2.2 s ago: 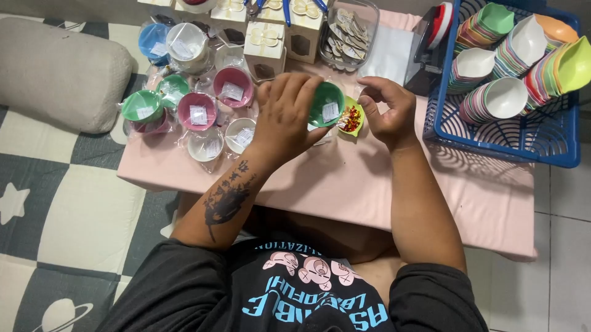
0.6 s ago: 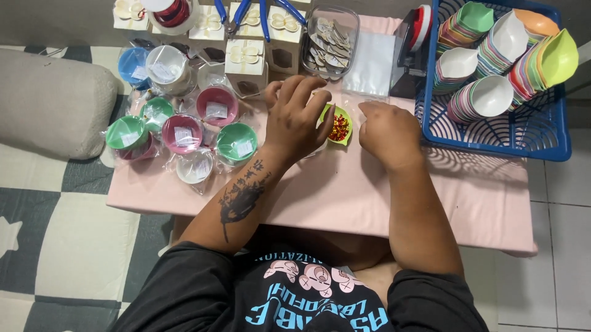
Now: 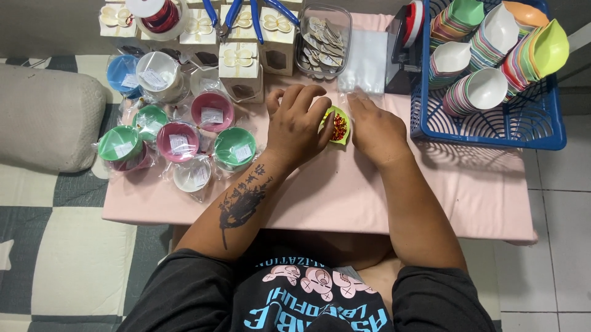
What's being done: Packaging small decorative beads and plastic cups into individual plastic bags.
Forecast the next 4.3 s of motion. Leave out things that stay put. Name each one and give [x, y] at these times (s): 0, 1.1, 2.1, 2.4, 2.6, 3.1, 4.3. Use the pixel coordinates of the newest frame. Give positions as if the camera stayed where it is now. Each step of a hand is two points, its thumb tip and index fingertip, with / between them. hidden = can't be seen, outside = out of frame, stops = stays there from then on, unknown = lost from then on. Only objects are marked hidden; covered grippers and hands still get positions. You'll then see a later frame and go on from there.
clear plastic bag: [361, 66] [362, 70] [334, 101] [334, 101] [333, 101] [334, 101] [315, 90]
left hand: [330, 112]/[325, 109] [334, 118]/[331, 107] [317, 94]/[316, 82] [321, 95]/[321, 95] [325, 95]/[320, 90] [316, 88]/[316, 96] [312, 82]/[327, 96]
right hand: [359, 118]/[350, 98] [364, 90]/[357, 94] [343, 97]/[342, 93] [343, 102]/[344, 91] [341, 98]/[343, 97] [353, 101]/[354, 96] [318, 136]/[322, 96]

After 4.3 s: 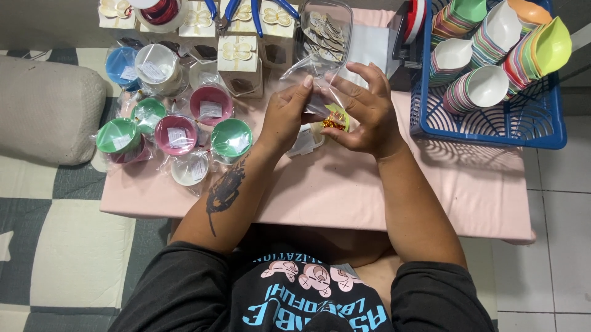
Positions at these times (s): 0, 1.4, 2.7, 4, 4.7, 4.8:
clear plastic bag: [314, 85] [291, 80] [300, 83] [291, 83] [299, 81] [297, 78]
white plastic cup: [488, 87] [488, 87] [491, 80] [337, 115] [332, 113] [326, 115]
left hand: [311, 76]/[327, 91] [304, 88]/[298, 49] [316, 94]/[311, 58] [266, 69]/[284, 52] [316, 91]/[313, 68] [313, 90]/[310, 69]
right hand: [317, 131]/[321, 91] [339, 127]/[320, 116] [477, 83]/[505, 62] [324, 144]/[334, 102] [311, 139]/[341, 112] [308, 144]/[333, 111]

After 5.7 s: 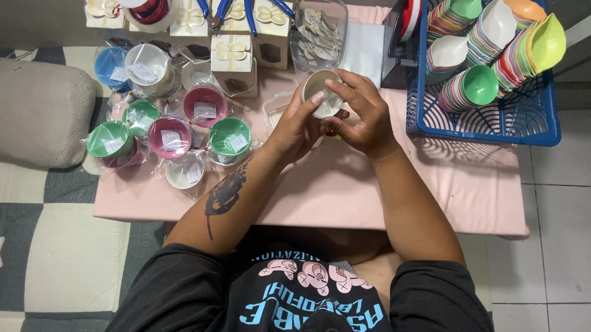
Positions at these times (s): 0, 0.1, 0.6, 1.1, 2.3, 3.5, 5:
clear plastic bag: [314, 74] [312, 74] [304, 81] [314, 88] [307, 98] [267, 86] [278, 84]
white plastic cup: [322, 93] [321, 96] [313, 95] [315, 97] [306, 99] [265, 86] [280, 83]
left hand: [321, 95]/[322, 74] [305, 87]/[319, 72] [311, 85]/[321, 72] [303, 90]/[320, 68] [308, 98]/[299, 54] [285, 83]/[242, 51] [295, 88]/[251, 49]
right hand: [321, 122]/[328, 80] [322, 125]/[330, 86] [317, 118]/[324, 88] [326, 110]/[327, 105] [323, 122]/[329, 108] [303, 131]/[302, 124] [333, 98]/[336, 89]

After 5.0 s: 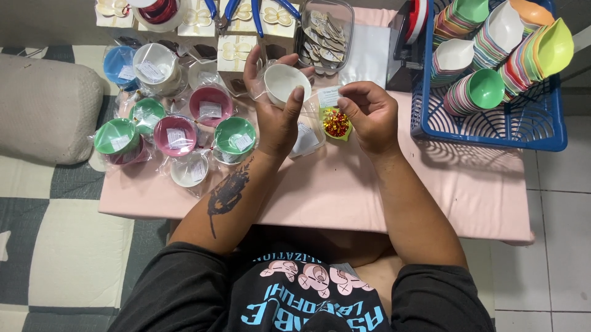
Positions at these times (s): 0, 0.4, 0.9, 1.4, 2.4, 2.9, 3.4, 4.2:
clear plastic bag: [284, 86] [288, 87] [305, 93] [306, 92] [329, 89] [332, 96] [329, 99] [328, 99]
white plastic cup: [286, 85] [289, 86] [305, 91] [305, 92] [326, 90] [324, 98] [316, 107] [314, 104]
small white paper label: [329, 97] [328, 94] [330, 97] [316, 97] [328, 93] [324, 102] hidden hidden
left hand: [301, 90]/[258, 51] [304, 94]/[265, 53] [318, 97]/[292, 56] [292, 80]/[296, 63] [329, 101]/[309, 60] [343, 119]/[328, 71] [337, 114]/[323, 81] [323, 101]/[313, 85]
right hand: [339, 100]/[342, 91] [340, 105]/[340, 92] [336, 101]/[340, 96] [331, 128]/[324, 98] [362, 84]/[358, 88] [357, 90]/[351, 92] [348, 98]/[346, 104] [353, 103]/[353, 85]

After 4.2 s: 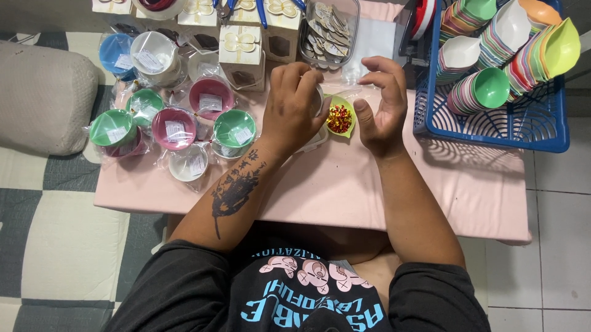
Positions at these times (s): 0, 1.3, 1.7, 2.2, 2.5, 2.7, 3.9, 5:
clear plastic bag: [332, 95] [336, 100] [332, 102] [332, 103] [326, 107] [326, 108] [322, 112] [329, 108]
left hand: [327, 97]/[317, 79] [312, 107]/[314, 92] [314, 111]/[317, 96] [317, 110]/[315, 101] [318, 110]/[316, 102] [317, 111]/[315, 103] [319, 123]/[317, 108] [318, 114]/[317, 104]
right hand: [361, 100]/[360, 81] [331, 104]/[357, 74] [328, 102]/[330, 92] [341, 94]/[342, 90] [328, 103]/[324, 99] [333, 99]/[324, 101] [327, 122]/[323, 113] [329, 105]/[327, 89]

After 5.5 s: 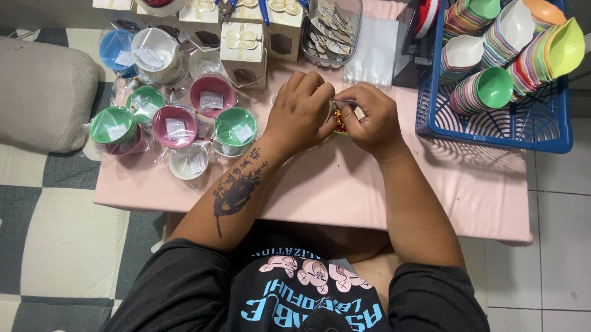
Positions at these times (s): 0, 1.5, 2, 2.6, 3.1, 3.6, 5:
left hand: [330, 111]/[323, 102] [329, 114]/[321, 104] [337, 112]/[333, 94] [340, 117]/[337, 98] [341, 116]/[339, 106] [339, 112]/[337, 111] [331, 109]/[328, 109]
right hand: [335, 99]/[334, 98] [327, 110]/[333, 100] [337, 95]/[335, 95] [341, 97]/[338, 100] [343, 100]/[336, 105] [333, 118]/[337, 95] [334, 111]/[332, 93]

